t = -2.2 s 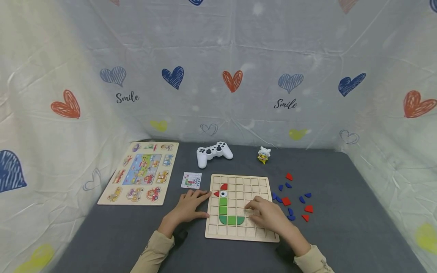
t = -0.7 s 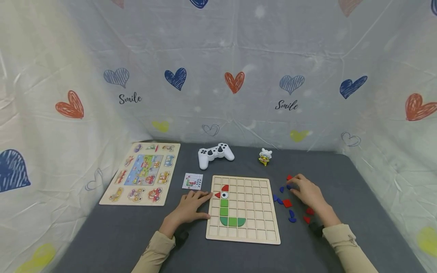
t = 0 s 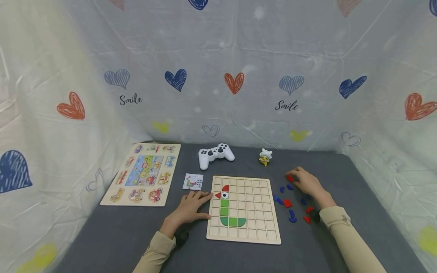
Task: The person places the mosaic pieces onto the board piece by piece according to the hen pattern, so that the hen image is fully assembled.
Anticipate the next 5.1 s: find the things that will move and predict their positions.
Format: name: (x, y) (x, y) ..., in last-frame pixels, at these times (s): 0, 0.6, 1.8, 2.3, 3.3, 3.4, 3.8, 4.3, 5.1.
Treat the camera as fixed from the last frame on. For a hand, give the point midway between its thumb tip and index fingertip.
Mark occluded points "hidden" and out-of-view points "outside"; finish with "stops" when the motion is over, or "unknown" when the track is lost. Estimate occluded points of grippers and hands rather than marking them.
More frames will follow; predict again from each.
red quarter-circle mosaic piece: (290, 178) (292, 179) (278, 184) (267, 191) (249, 203) (247, 204) (241, 206) (237, 207) (234, 210)
right hand: (289, 179) (291, 182) (275, 186) (264, 194) (246, 206) (245, 206) (237, 208) (234, 209) (234, 213)

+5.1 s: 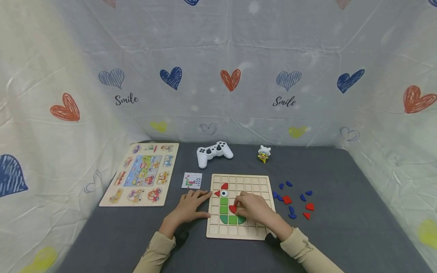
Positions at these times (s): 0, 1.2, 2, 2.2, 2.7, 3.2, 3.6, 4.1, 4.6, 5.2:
red square mosaic piece: (287, 199) (287, 199) (287, 199) (287, 199) (287, 199) (287, 199) (287, 199) (287, 200) (285, 199) (274, 201)
right hand: (233, 211) (240, 213) (243, 217) (246, 216) (264, 210) (281, 201) (286, 200) (286, 201) (285, 201) (273, 203)

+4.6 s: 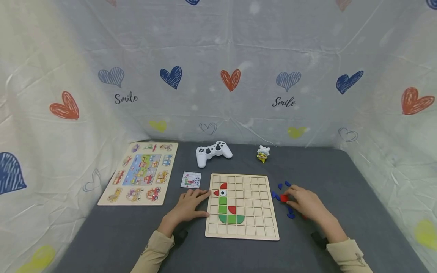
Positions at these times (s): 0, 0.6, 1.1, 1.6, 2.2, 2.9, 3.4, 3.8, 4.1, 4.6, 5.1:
red square mosaic piece: (284, 199) (272, 201) (261, 204) (253, 205) (244, 208) (240, 211) stops
right hand: (284, 201) (272, 202) (260, 206) (251, 208) (243, 210) (240, 211) (243, 211) (254, 210) (264, 209) (286, 209) (301, 210)

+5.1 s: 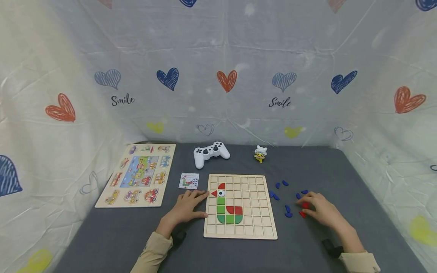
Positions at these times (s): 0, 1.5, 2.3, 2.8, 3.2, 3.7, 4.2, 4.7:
red quarter-circle mosaic piece: (306, 205) (307, 205) (283, 206) (271, 208) (263, 207) (256, 207) (251, 207) (251, 208)
right hand: (298, 209) (302, 209) (280, 208) (266, 210) (258, 208) (251, 210) stops

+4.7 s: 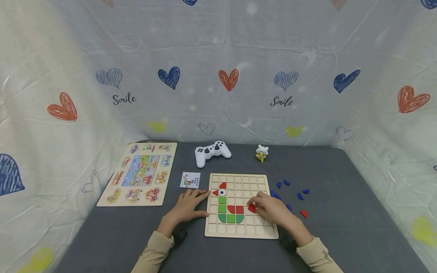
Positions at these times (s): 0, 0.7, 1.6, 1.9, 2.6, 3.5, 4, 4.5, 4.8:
red triangle mosaic piece: (305, 214) (305, 214) (305, 214) (305, 214) (305, 214) (304, 213) (296, 210) (277, 210) (266, 212)
right hand: (250, 208) (246, 211) (265, 210) (276, 211) (298, 214) (304, 217) (295, 212) (275, 211) (266, 213)

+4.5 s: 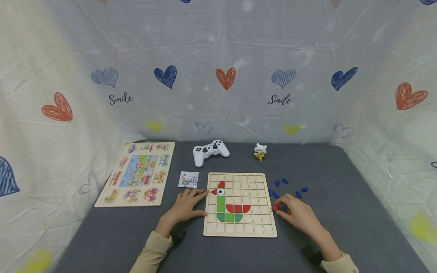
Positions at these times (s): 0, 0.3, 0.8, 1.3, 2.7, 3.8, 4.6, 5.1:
red triangle mosaic piece: (275, 209) (264, 211) (250, 217) (237, 222) (230, 230) stops
right hand: (274, 210) (264, 212) (249, 217) (237, 223) (231, 228) (260, 205) (269, 195) (270, 195)

